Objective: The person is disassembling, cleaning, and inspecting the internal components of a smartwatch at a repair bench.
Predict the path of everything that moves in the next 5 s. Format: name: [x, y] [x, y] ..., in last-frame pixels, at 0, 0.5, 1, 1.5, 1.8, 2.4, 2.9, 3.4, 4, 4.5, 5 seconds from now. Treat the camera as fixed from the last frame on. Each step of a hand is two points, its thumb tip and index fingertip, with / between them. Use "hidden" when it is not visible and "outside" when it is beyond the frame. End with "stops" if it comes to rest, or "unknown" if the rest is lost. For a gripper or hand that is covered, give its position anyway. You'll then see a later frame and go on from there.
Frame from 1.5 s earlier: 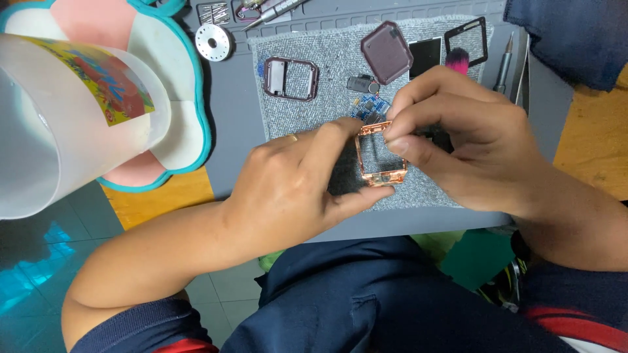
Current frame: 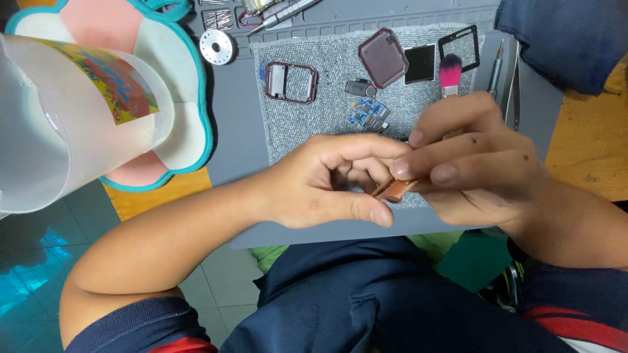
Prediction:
copper watch case frame: [394, 187] [393, 177] [385, 154] [380, 144] [384, 143] [379, 132] [379, 134] [379, 137] [373, 133] [362, 127] [366, 132]
left hand: [386, 222]/[419, 159] [388, 222]/[403, 151] [380, 168]/[394, 121] [379, 151]/[391, 117] [380, 152]/[391, 113] [366, 131]/[388, 103] [372, 136]/[387, 109] [376, 134]/[391, 123] [359, 103]/[398, 95] [336, 91]/[387, 85] [343, 101]/[395, 91]
right hand: [390, 195]/[437, 175] [413, 176]/[430, 164] [398, 123]/[408, 112] [396, 112]/[394, 123] [395, 113]/[400, 123] [410, 109]/[408, 104] [402, 108]/[397, 117] [395, 119]/[409, 97] [397, 116]/[419, 92] unknown

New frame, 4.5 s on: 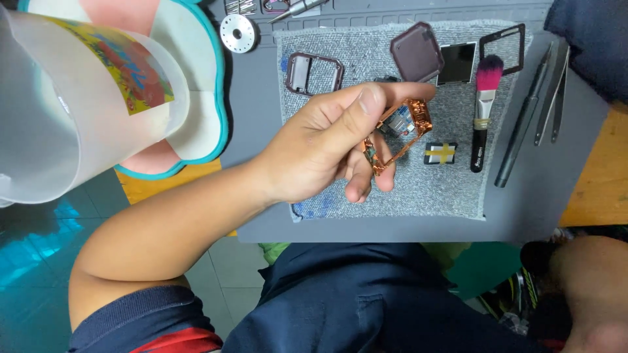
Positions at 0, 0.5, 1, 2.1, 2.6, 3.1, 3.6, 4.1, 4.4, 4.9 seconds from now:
copper watch case frame: [397, 135] [401, 141] [403, 151] [411, 162] [415, 150] [407, 133] [351, 85] [374, 101] [380, 105] [410, 130]
left hand: [376, 97]/[427, 90] [383, 108]/[436, 97] [396, 149]/[406, 125] [405, 183]/[418, 136] [410, 153]/[425, 125] [392, 125]/[414, 106] [319, 61]/[358, 53] [355, 80]/[384, 70] [362, 83]/[390, 77] [400, 129]/[416, 103]

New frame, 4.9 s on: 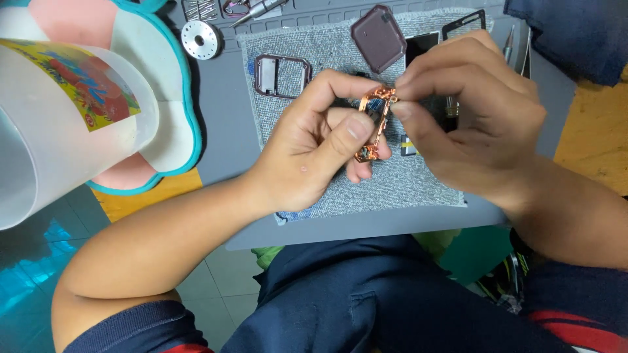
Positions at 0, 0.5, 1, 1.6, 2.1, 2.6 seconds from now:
copper watch case frame: [375, 124] [375, 130] [377, 135] [373, 134] [377, 135] [376, 154]
left hand: [363, 124]/[380, 96] [360, 130]/[384, 104] [361, 131]/[390, 112] [361, 119]/[388, 112] [366, 131]/[382, 117] [353, 152]/[364, 148]
right hand: [398, 96]/[407, 96] [402, 102]/[399, 100] [405, 115]/[406, 93] [399, 101]/[401, 106] [394, 96]/[403, 98] [396, 128]/[393, 134]

